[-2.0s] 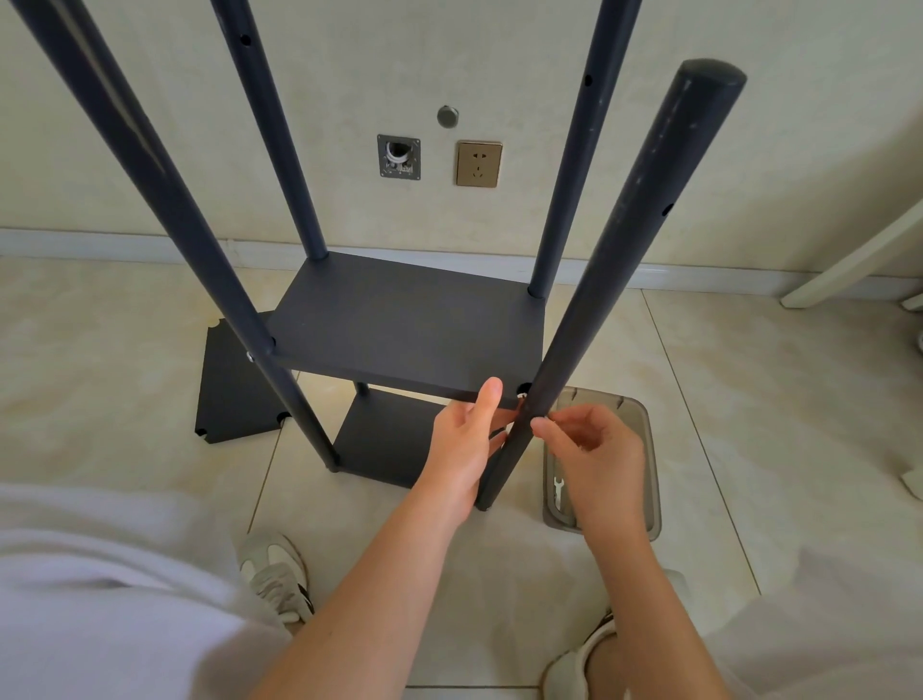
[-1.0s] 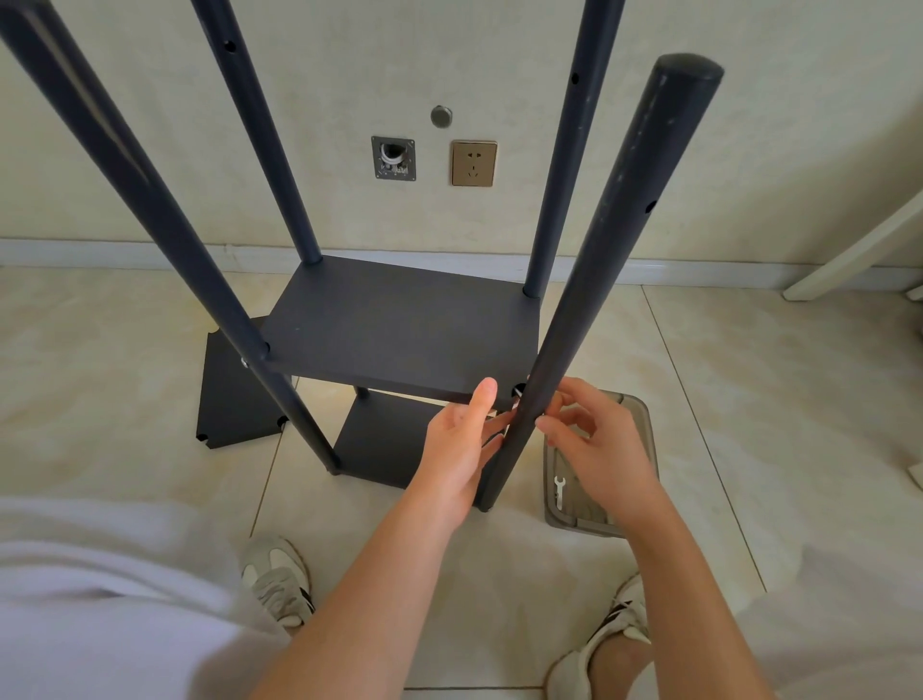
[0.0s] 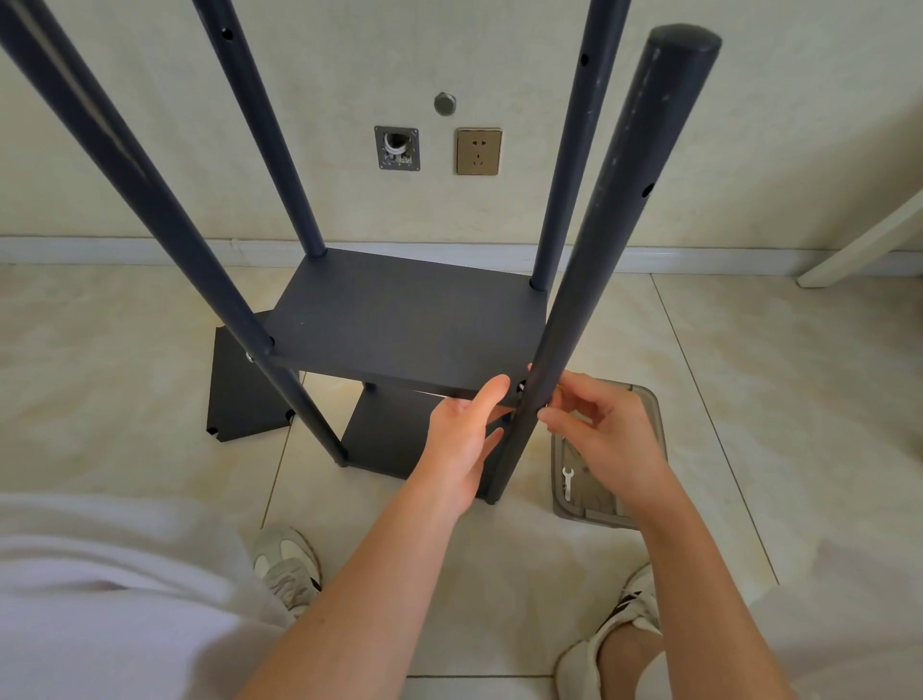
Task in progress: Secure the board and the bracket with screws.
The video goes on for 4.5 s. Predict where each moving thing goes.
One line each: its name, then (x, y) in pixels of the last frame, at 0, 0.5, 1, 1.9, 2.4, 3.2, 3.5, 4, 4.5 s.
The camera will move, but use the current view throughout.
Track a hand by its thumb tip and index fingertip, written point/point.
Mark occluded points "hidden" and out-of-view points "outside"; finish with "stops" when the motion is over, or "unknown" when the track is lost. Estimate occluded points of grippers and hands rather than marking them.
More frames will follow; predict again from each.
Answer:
left hand: (505, 378)/(501, 396) (504, 374)/(504, 396) (500, 372)/(512, 396) (492, 374)/(500, 392) (494, 374)/(492, 390) (456, 386)/(457, 429) (508, 442)/(493, 387) (524, 435)/(499, 396) (521, 425)/(505, 374)
right hand: (542, 409)/(527, 389) (540, 410)/(526, 375) (537, 412)/(523, 378) (531, 421)/(524, 384) (534, 416)/(526, 379) (511, 424)/(505, 385) (510, 421)/(505, 384) (522, 373)/(512, 384) (512, 373)/(501, 395)

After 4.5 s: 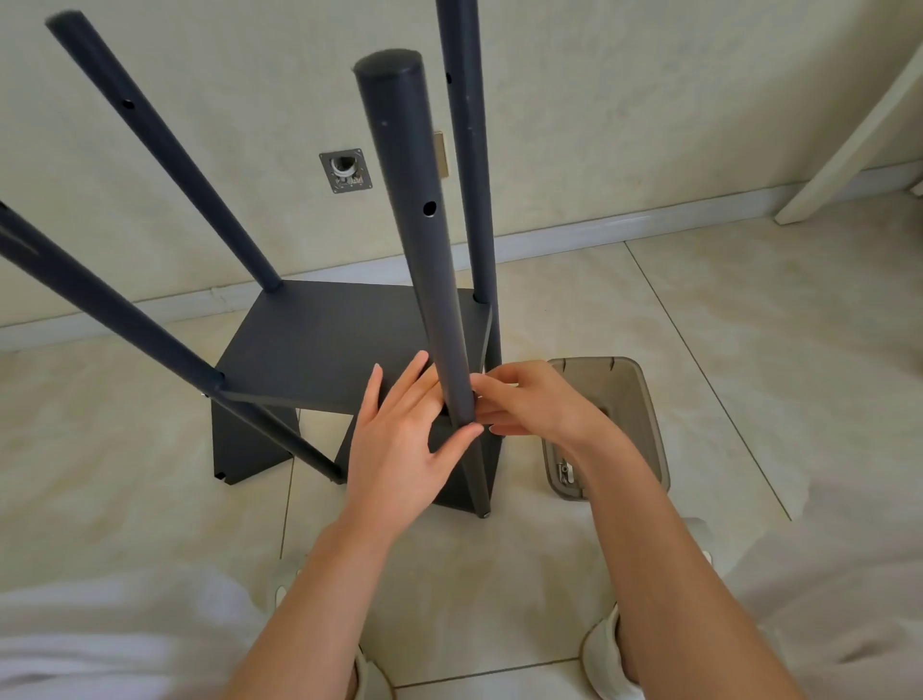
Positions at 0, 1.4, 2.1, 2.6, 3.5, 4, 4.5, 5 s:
dark four-legged shelf frame: (350, 343) (385, 340) (377, 343) (364, 343) (277, 311) (180, 357) (229, 444) (265, 459)
small metal nut: hidden hidden (578, 433) (539, 410) hidden hidden hidden hidden
left hand: (481, 421)/(461, 374) (476, 415)/(461, 369) (479, 418)/(459, 372) (479, 419)/(464, 383) (392, 329)/(373, 308) (219, 364)/(198, 355) (240, 462)/(234, 444) (266, 481)/(266, 462)
right hand: (467, 372)/(463, 394) (574, 468)/(573, 469) (580, 440)/(575, 441) (544, 410)/(542, 408) (404, 331)/(402, 338) (265, 332)/(273, 332) (280, 412)/(296, 402) (297, 431)/(315, 419)

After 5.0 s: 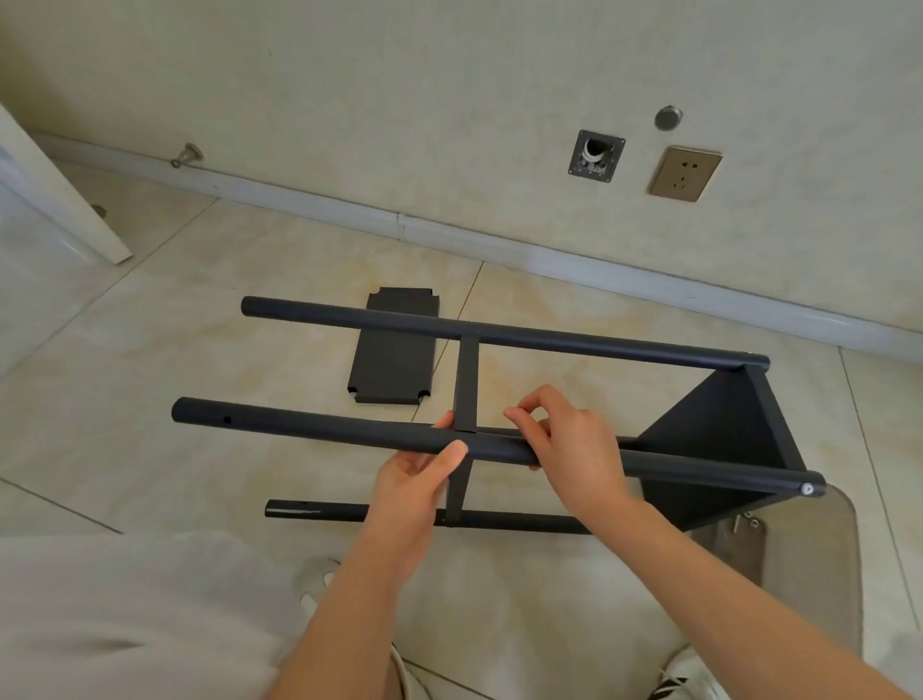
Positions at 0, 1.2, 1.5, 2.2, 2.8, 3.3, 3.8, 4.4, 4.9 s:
silver screw: hidden hidden hidden hidden (455, 480) (453, 491) (451, 498) stops
left hand: (466, 443)/(458, 420) (457, 458)/(451, 478) (467, 463)/(421, 488) (466, 465)/(431, 428) (459, 476)/(431, 450) (459, 479)/(463, 406) (456, 488)/(461, 415) stops
right hand: (510, 409)/(521, 402) (478, 323)/(487, 329) (476, 328)/(486, 332) (476, 332)/(485, 338) (474, 344)/(486, 348) (474, 354)/(487, 357) (490, 452)/(490, 458) (461, 469)/(458, 477) (458, 466)/(451, 475)

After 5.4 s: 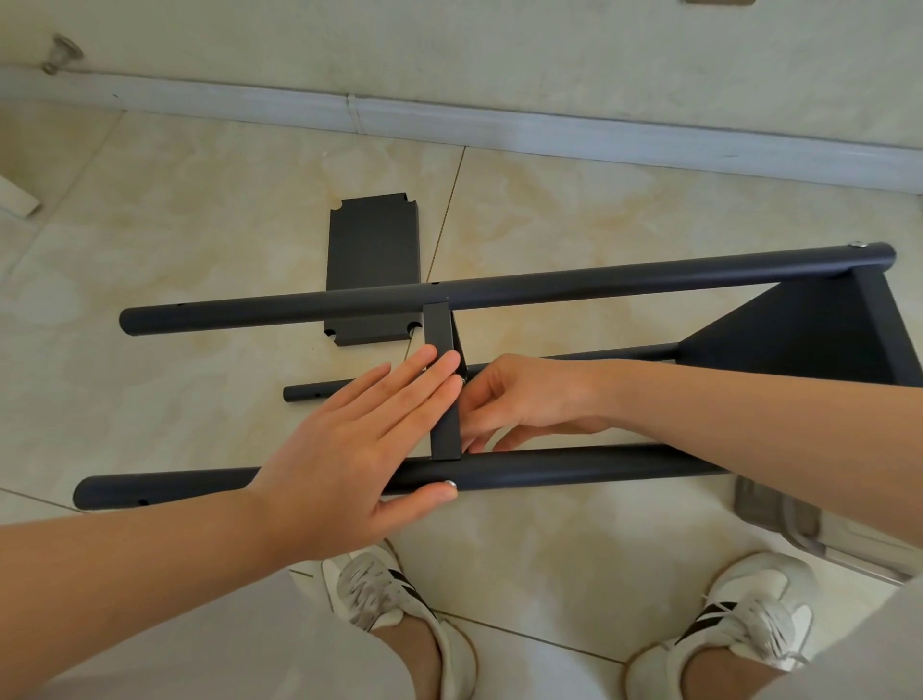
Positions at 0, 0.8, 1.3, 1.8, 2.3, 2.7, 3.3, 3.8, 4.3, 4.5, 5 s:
right hand: (456, 432)/(450, 444) (455, 435)/(449, 450) (448, 438)/(456, 453) (453, 441)/(454, 454) (452, 444)/(457, 458) (438, 441)/(445, 460) (441, 440)/(448, 459) (456, 445)/(457, 459) (451, 443)/(453, 458) (458, 444)/(461, 456) (459, 445)/(462, 458)

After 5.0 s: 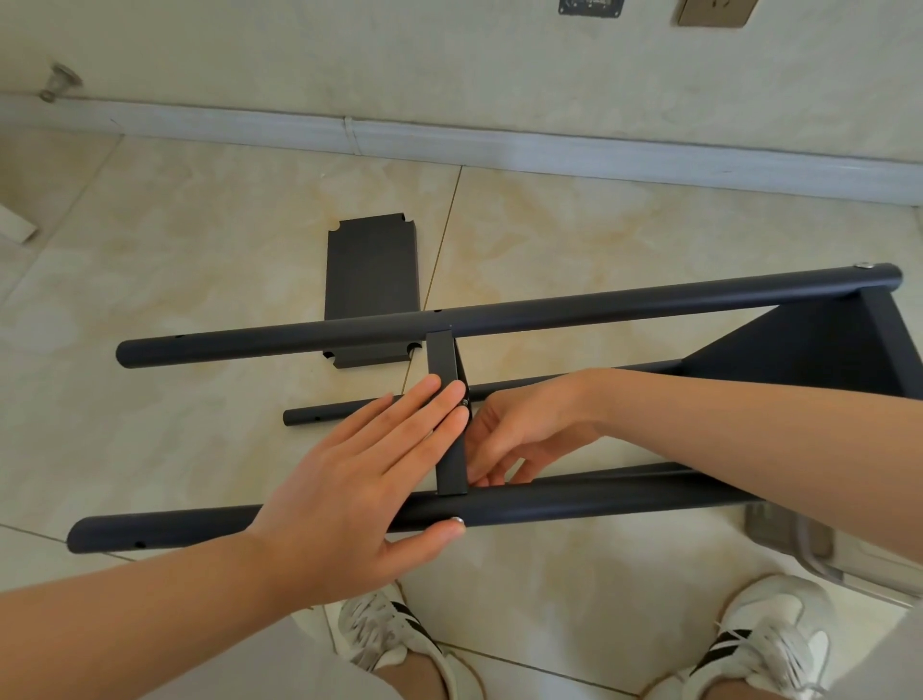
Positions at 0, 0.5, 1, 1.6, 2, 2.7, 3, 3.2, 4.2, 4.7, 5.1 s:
silver screw: (457, 521) (458, 521) (457, 520) (458, 520) (459, 520) (459, 519) (459, 519) (460, 519) (463, 502) stops
left hand: (461, 511)/(458, 405) (461, 511)/(458, 405) (463, 509)/(458, 406) (462, 510)/(457, 407) (461, 511)/(458, 406) (463, 509)/(458, 406) (462, 509)/(459, 404) (462, 509)/(457, 403) (472, 503)/(463, 403) (434, 493)/(428, 462) (393, 498)/(399, 514)
right hand: (463, 477)/(467, 490) (458, 477)/(460, 491) (457, 478)/(455, 490) (459, 475)/(462, 491) (453, 475)/(458, 489) (459, 475)/(458, 489) (463, 472)/(458, 484) (458, 471)/(473, 483) (507, 472)/(492, 466) (523, 487)/(494, 463) (521, 488)/(491, 466)

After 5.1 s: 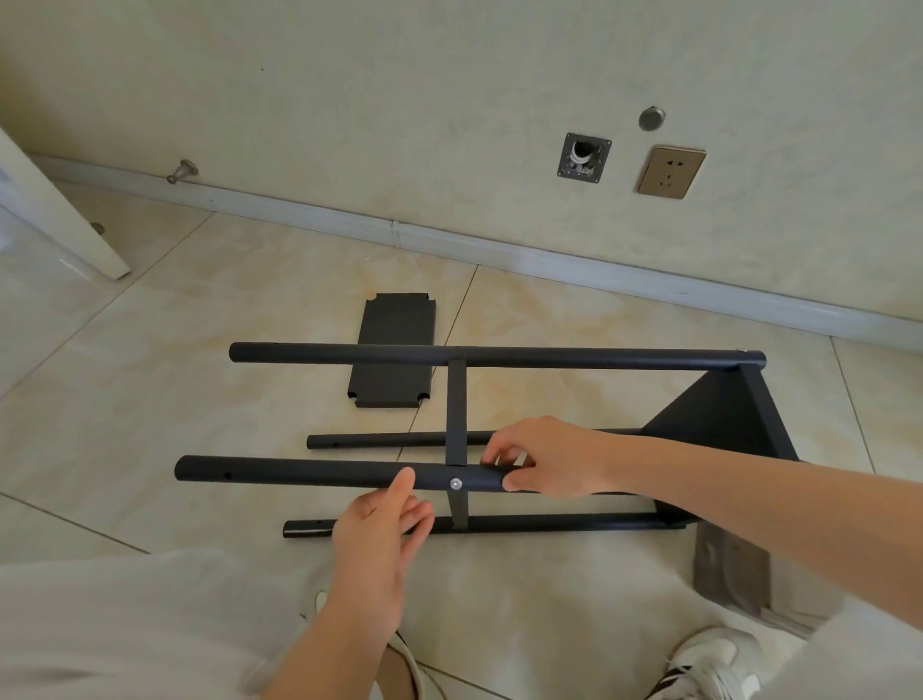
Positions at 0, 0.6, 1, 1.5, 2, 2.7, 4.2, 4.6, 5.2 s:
dark four-legged shelf frame: (457, 432) (457, 426) (434, 390) (464, 309) (533, 282) (603, 277) (580, 292) (574, 304) (587, 319)
silver screw: (456, 483) (458, 465) (441, 416) (485, 329) (529, 342) (508, 324) (459, 344) (453, 358) (467, 363)
left hand: (409, 471)/(409, 491) (398, 446)/(374, 437) (380, 385)/(351, 374) (441, 244)/(404, 204) (533, 236)/(511, 179) (554, 220)/(557, 137) (461, 294)/(444, 258) (450, 315)/(433, 291) (559, 418)/(564, 347)
right hand: (501, 473)/(480, 461) (516, 455)/(482, 451) (495, 422)/(464, 410) (527, 375)/(504, 332) (691, 224)/(693, 239) (719, 270)/(724, 198) (651, 321)/(635, 264) (635, 345)/(612, 303) (628, 339)/(617, 312)

